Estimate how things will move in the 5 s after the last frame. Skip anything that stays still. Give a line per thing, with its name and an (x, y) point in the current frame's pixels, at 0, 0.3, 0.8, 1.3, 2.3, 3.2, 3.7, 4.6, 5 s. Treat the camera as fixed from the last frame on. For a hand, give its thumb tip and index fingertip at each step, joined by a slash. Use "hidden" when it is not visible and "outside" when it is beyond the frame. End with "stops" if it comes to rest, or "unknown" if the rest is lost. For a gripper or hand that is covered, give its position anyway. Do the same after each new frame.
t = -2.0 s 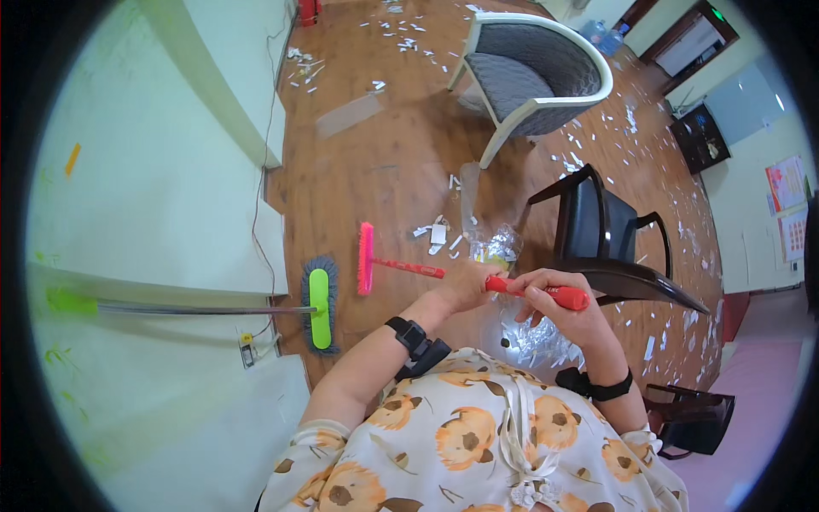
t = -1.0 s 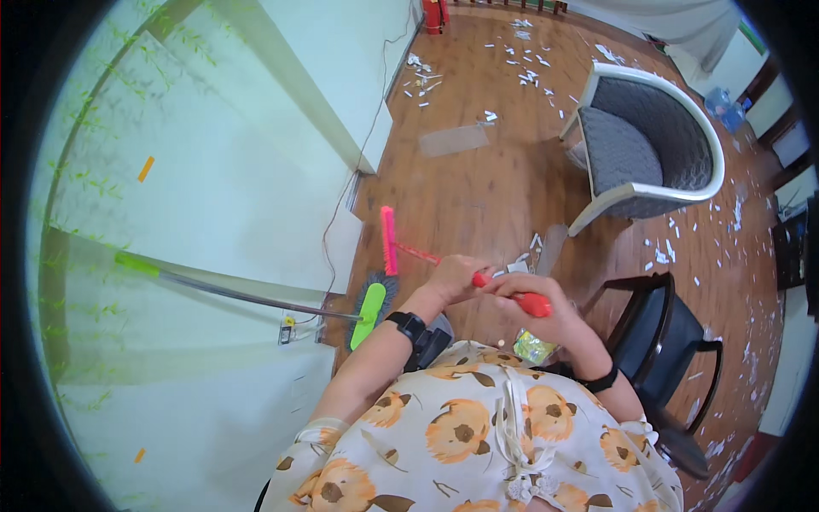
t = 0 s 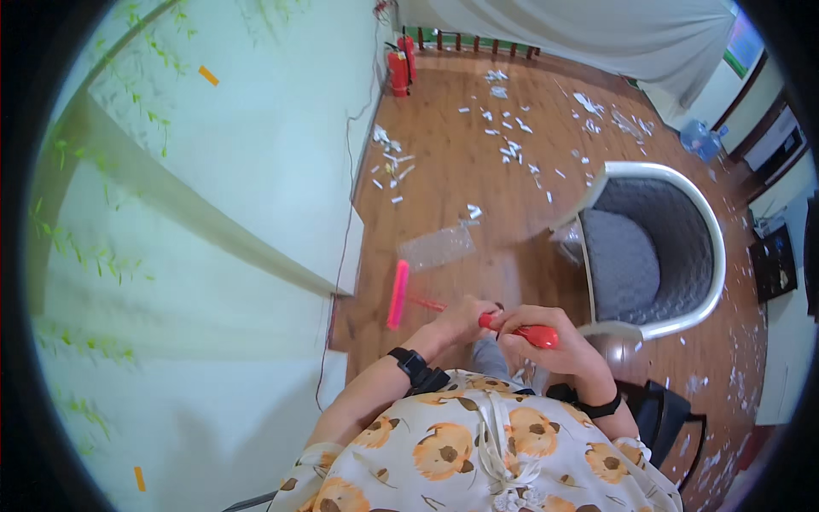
red broom with pink head: (439, 307) (439, 250) (500, 160) (415, 129) (462, 146) (433, 107) (425, 81) (426, 65) (446, 76)
flat clear plastic sheet: (436, 247) (436, 247) (521, 216) (536, 209) stops
crumpled white paper wad: (381, 136) (381, 136) (381, 136) (381, 136) (381, 136) (381, 136) (381, 136) (419, 122) (446, 121)
left hand: (498, 330)/(495, 320) (485, 274)/(486, 264) (536, 199)/(535, 193) (456, 155)/(457, 153) (484, 193)/(491, 193) (456, 149)/(463, 143) (431, 106)/(437, 99) (428, 86)/(436, 81) (467, 107)/(476, 101)
right hand: (506, 342)/(505, 333) (505, 254)/(502, 253) (553, 166)/(552, 164) (465, 112)/(464, 116) (505, 149)/(506, 150) (488, 102)/(487, 101) (441, 58)/(440, 59) (439, 48)/(437, 47) (470, 54)/(471, 54)

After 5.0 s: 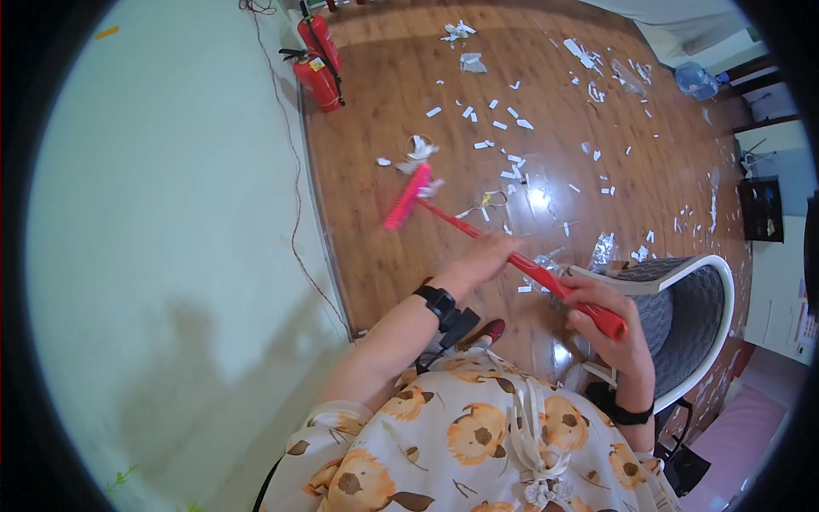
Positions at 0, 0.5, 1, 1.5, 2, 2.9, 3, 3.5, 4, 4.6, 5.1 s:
red broom with pink head: (476, 234) (494, 317) (561, 319) (557, 311) (583, 310) (409, 196) (420, 185) (482, 128) (498, 121) (518, 95) (519, 49)
crumpled white paper wad: (418, 152) (477, 127) stops
left hand: (506, 257)/(519, 245) (473, 313)/(477, 307) (533, 303)/(543, 296) (522, 302)/(526, 290) (548, 298)/(555, 283) (451, 213)/(449, 209) (458, 207)/(457, 203) (509, 174)/(523, 157) (518, 154)/(523, 152) (529, 135)/(535, 131) (552, 94)/(554, 95)
right hand: (573, 320)/(571, 302) (551, 368)/(546, 353) (600, 382)/(600, 369) (606, 364)/(606, 353) (625, 365)/(631, 347) (500, 215)/(500, 212) (517, 211)/(522, 208) (590, 186)/(596, 187) (586, 155)/(582, 149) (610, 134)/(606, 129) (612, 55)/(611, 56)

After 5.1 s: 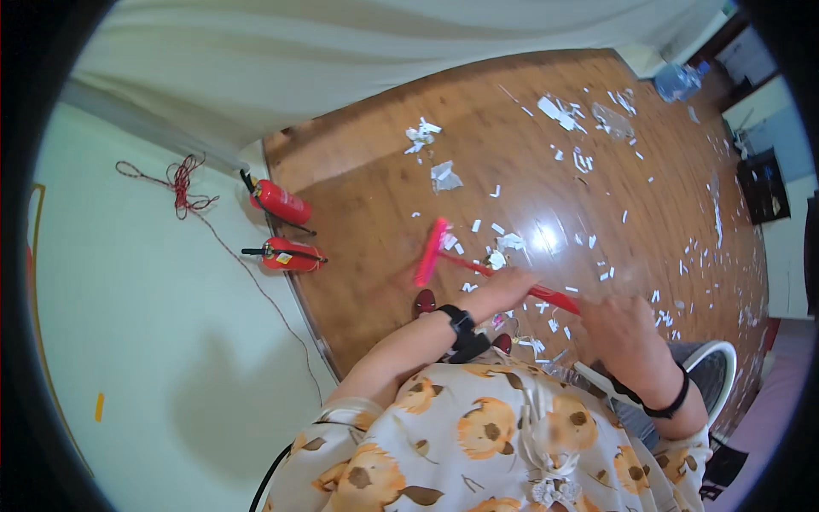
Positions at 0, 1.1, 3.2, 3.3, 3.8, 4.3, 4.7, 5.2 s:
red broom with pink head: (488, 271) (524, 265) (434, 165) (464, 184) (498, 186) (475, 173) (516, 139) (441, 79)
left hand: (531, 290)/(534, 290) (515, 271)/(531, 265) (450, 209)/(460, 209) (483, 235)/(491, 236) (510, 239)/(521, 238) (490, 219)/(500, 218) (529, 197)/(544, 197) (464, 122)/(478, 121)
right hand: (595, 318)/(594, 316) (561, 302)/(565, 301) (491, 211)/(492, 207) (526, 250)/(527, 248) (551, 265)/(550, 253) (519, 228)/(518, 221) (556, 175)/(559, 173) (482, 91)/(484, 90)

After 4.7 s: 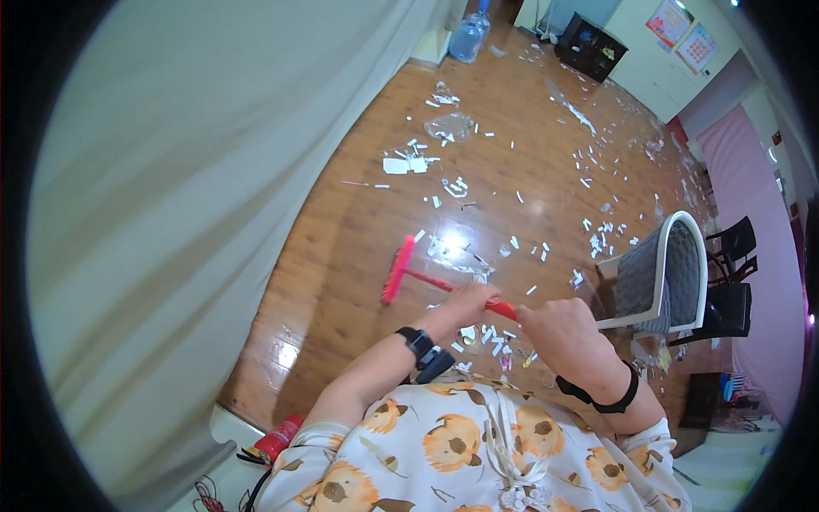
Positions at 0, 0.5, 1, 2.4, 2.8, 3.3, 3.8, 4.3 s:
red broom with pink head: (449, 288) (343, 288) (331, 261) (428, 116) (404, 116) (466, 139) (399, 153) (467, 178)
white cardboard piece: (404, 165) (404, 165) (404, 165) (404, 165) (404, 165) (453, 182) (473, 208) (473, 208)
left hand: (485, 309)/(495, 299) (383, 294)/(393, 283) (373, 273)/(376, 266) (456, 156)/(466, 153) (416, 151)/(421, 150) (481, 179)/(483, 179) (412, 198)/(413, 198) (469, 227)/(471, 226)
right hand: (532, 328)/(531, 322) (415, 302)/(415, 299) (393, 269)/(394, 264) (485, 108)/(482, 105) (435, 131)/(433, 125) (493, 155)/(495, 145) (449, 180)/(449, 172) (501, 218)/(501, 208)

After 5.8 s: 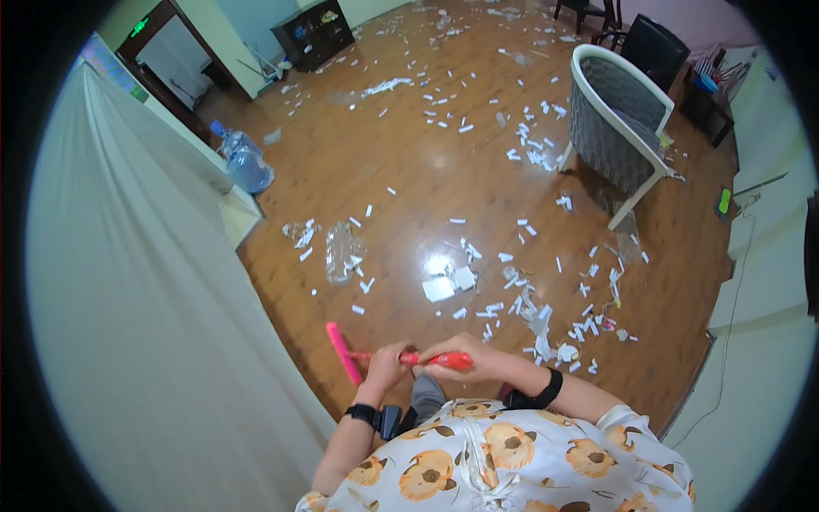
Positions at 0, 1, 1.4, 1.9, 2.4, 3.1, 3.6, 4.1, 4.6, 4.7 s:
red broom with pink head: (371, 356) (287, 303) (277, 298) (299, 198) (255, 247) (236, 194) (264, 180) (258, 207) (264, 238) (267, 234)
crinkled clear plastic wrapper: (340, 252) (340, 252) (340, 252) (371, 207) (389, 196) stops
left hand: (415, 359)/(414, 348) (337, 306)/(338, 292) (317, 295)/(317, 287) (338, 215)/(338, 206) (290, 249)/(292, 243) (270, 194)/(273, 194) (294, 191)/(299, 185) (282, 225)/(289, 219) (286, 257)/(288, 253) (289, 253)/(291, 249)
right hand: (429, 371)/(420, 359) (307, 294)/(303, 287) (294, 273)/(291, 274) (311, 184)/(308, 183) (272, 217)/(271, 218) (242, 167)/(245, 166) (259, 169)/(263, 165) (239, 191)/(243, 183) (245, 227)/(251, 226) (248, 222)/(254, 221)

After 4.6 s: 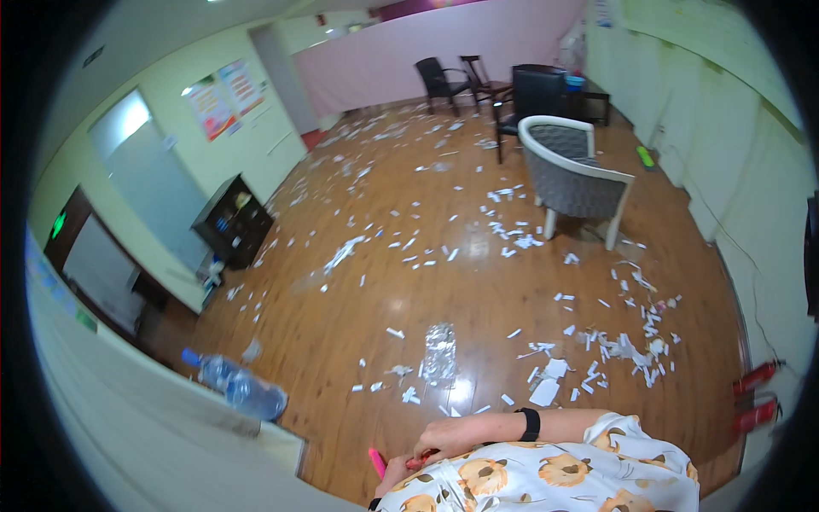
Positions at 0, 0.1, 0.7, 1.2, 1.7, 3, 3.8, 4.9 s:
red broom with pink head: (409, 463) (408, 457) (385, 443) (385, 442) (393, 452) (320, 362) (298, 367) (270, 327)
left hand: (424, 465)/(419, 460) (422, 460)/(417, 455) (407, 446)/(403, 441) (414, 442)/(408, 438) (417, 458)/(410, 455) (374, 364)/(374, 366) (345, 364)/(344, 360) (308, 334)/(308, 333)
right hand: (426, 465)/(422, 459) (423, 458)/(421, 452) (380, 442)/(381, 440) (382, 442)/(387, 436) (411, 456)/(414, 450) (327, 351)/(322, 343) (299, 353)/(293, 347) (269, 300)/(268, 298)

